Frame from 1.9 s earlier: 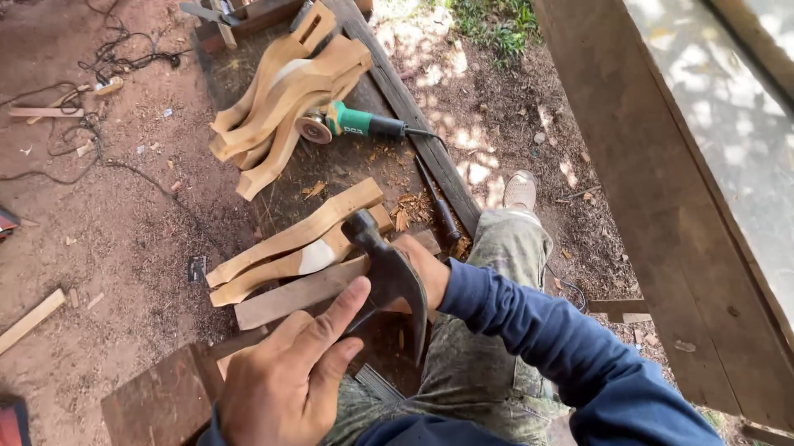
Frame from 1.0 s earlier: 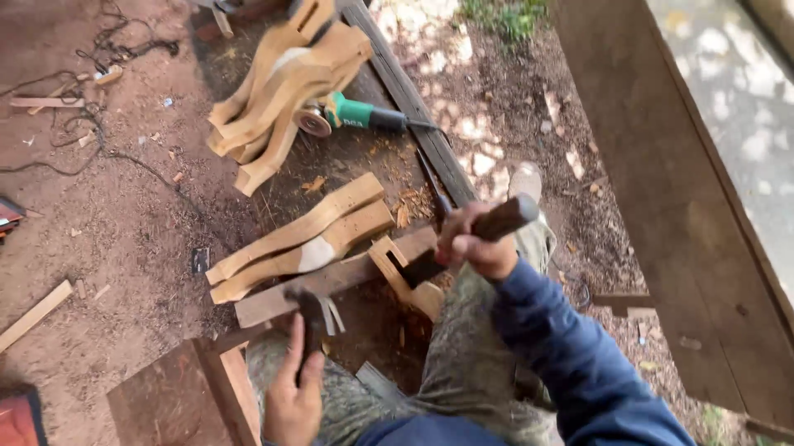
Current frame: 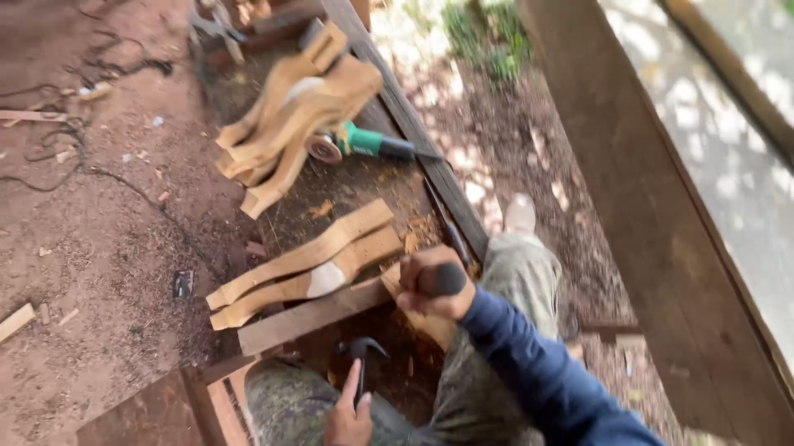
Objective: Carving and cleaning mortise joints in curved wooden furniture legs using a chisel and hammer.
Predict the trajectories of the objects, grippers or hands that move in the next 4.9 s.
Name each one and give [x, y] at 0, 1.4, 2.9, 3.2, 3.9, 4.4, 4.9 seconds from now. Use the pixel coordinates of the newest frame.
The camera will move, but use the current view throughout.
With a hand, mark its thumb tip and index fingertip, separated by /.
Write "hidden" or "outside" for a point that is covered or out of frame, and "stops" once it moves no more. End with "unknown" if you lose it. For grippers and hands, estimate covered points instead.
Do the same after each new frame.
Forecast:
wide chisel with red band: [435, 280] [319, 276] [355, 301] stops
curved wooden leg with mortises: [424, 317] [418, 314] [438, 307] [401, 302] [388, 289] [426, 270] [415, 279]
left hand: [363, 391]/[354, 359] [330, 301]/[310, 268] [346, 362]/[366, 346] [350, 384]/[364, 396] [373, 383]/[358, 358] [394, 339]/[376, 315] [395, 352]/[405, 358]
right hand: [396, 300]/[412, 290] [425, 351]/[442, 309] [423, 288]/[445, 260] [404, 265]/[407, 232] [416, 360]/[385, 345] [394, 330]/[375, 332] [432, 316]/[396, 305]

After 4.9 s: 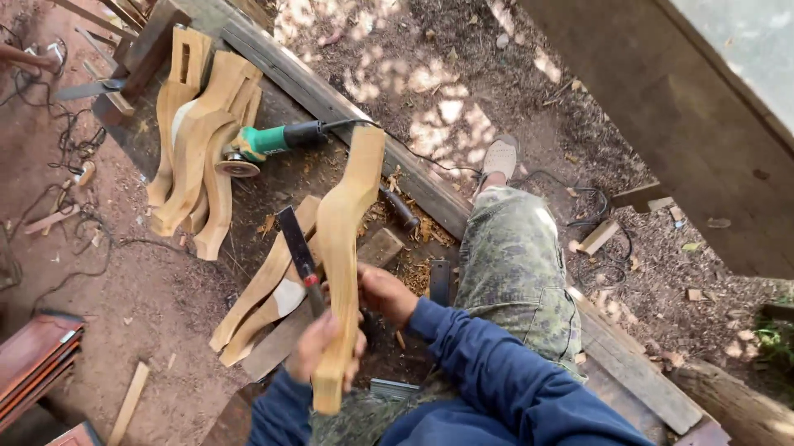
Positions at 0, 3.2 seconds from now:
narrow chisel with dark handle: [391, 198] [377, 275]
curved wooden leg with mortises: [340, 242] [299, 326]
left hand: [334, 321]/[356, 318] [333, 398]/[363, 384]
right hand: [360, 275]/[334, 271] [403, 280]/[393, 252]

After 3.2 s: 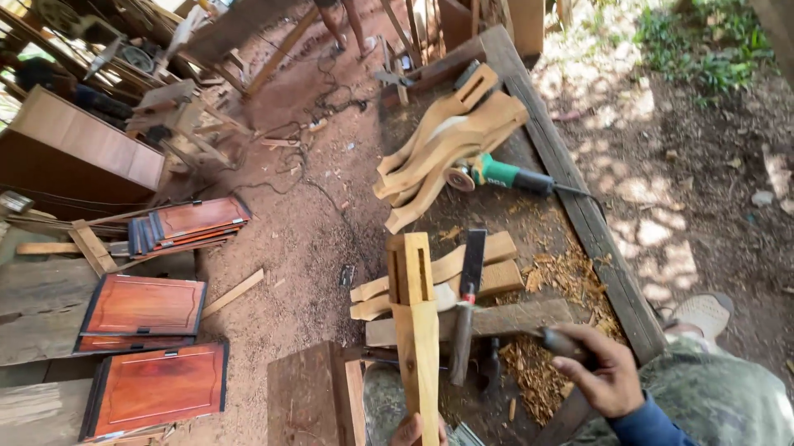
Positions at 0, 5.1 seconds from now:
narrow chisel with dark handle: [543, 336] [521, 351]
right hand: [561, 356]/[562, 327] [535, 371]/[526, 335]

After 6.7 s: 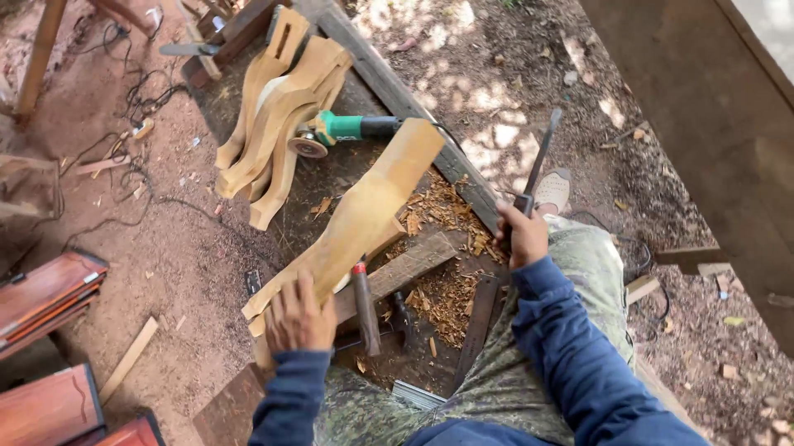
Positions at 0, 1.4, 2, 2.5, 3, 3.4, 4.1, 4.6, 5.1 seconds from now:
wide chisel with red band: [360, 275] [360, 275] [360, 275] [360, 275] [360, 275] [360, 275] [397, 331] [350, 360] [331, 380]
narrow chisel with dark handle: [531, 183] [499, 171] [488, 167] [474, 166] [454, 166] [442, 180] [368, 187] [348, 227] [348, 227]
curved wooden leg with mortises: [354, 229] [422, 305] [416, 293] [297, 96] [274, 80] [281, 108] stops
curved wooden leg with mortises: [267, 295] [267, 295] [267, 295] [267, 295] [267, 295] [267, 295] [267, 295] [267, 295] [271, 354]
left hand: [328, 293]/[302, 268] [385, 354]/[425, 379] [403, 355]/[413, 347] [302, 165]/[274, 144] [274, 114]/[257, 94] [389, 293]/[360, 280] [462, 385]/[456, 370] [447, 376]/[450, 371] [450, 379]/[451, 368]
right hand: [498, 206]/[504, 213] [469, 213]/[456, 193] [464, 203]/[458, 185] [466, 196]/[470, 208] [457, 211]/[463, 227] [467, 211]/[477, 219] [423, 174]/[412, 152] [390, 281]/[379, 241] [385, 279]/[391, 243]

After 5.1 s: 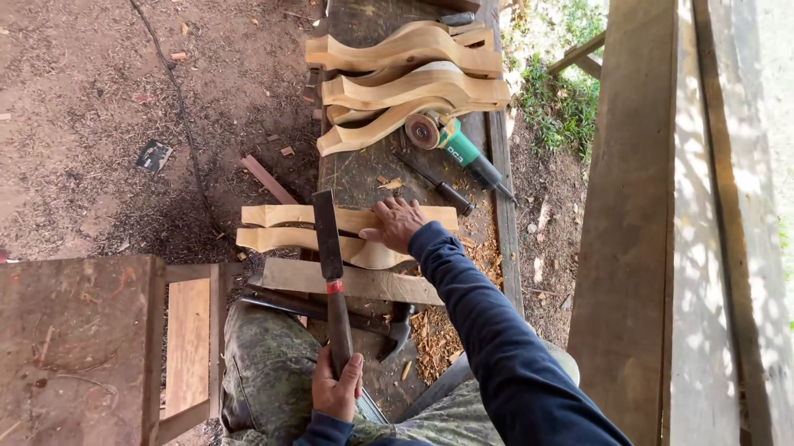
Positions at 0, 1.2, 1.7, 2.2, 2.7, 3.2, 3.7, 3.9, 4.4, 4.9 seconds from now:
wide chisel with red band: [334, 286] [478, 302] stops
curved wooden leg with mortises: [351, 219] [426, 294] [331, 351] [323, 337] [326, 343] [325, 342] [326, 327] [330, 331] [339, 323] [354, 308]
left hand: [356, 355]/[350, 347] [412, 374]/[395, 337] [514, 420]/[499, 415] outside/[519, 438] outside/[530, 392] outside/[515, 395] [333, 356]/[319, 292] [343, 361]/[322, 299] [338, 356]/[323, 303] [332, 348]/[322, 296]
right hand: [360, 233]/[375, 210] [435, 321]/[453, 275] [342, 366]/[335, 321] [351, 335]/[336, 318] [349, 343]/[336, 323] [354, 345]/[336, 324] [352, 346]/[329, 335] [355, 348]/[332, 338] [355, 349]/[333, 338] [352, 346]/[339, 328]

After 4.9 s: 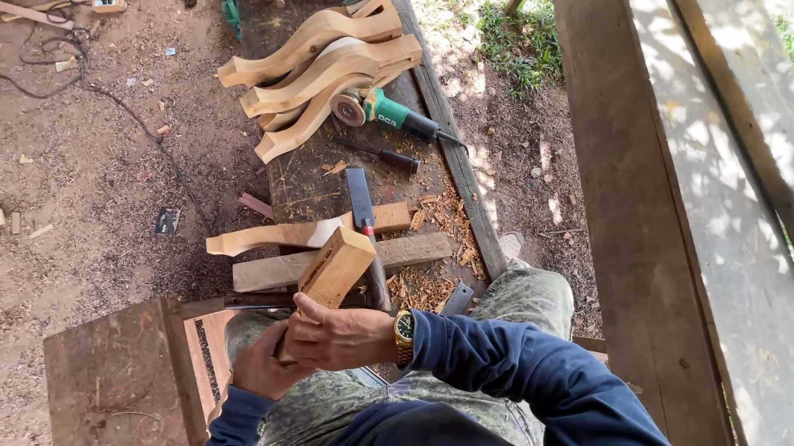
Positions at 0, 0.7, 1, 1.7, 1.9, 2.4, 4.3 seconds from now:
curved wooden leg with mortises: [304, 320] [349, 290] [356, 289] [530, 242] [516, 260] [494, 290] [443, 272]
flat dark metal blade: [455, 302] [455, 302] [455, 302] [455, 302] [455, 302] [455, 302] [325, 288]
left hand: [317, 365]/[295, 320] [295, 314]/[348, 321] [292, 305]/[375, 305] [435, 330]/[419, 314] [425, 346]/[402, 336] [419, 333]/[401, 316] [359, 285]/[357, 286]
right hand: [315, 355]/[295, 342] [330, 381]/[334, 319] [358, 381]/[343, 365] [508, 308]/[519, 304] [510, 320]/[532, 302] [502, 356]/[514, 331] [541, 441]/[535, 442]

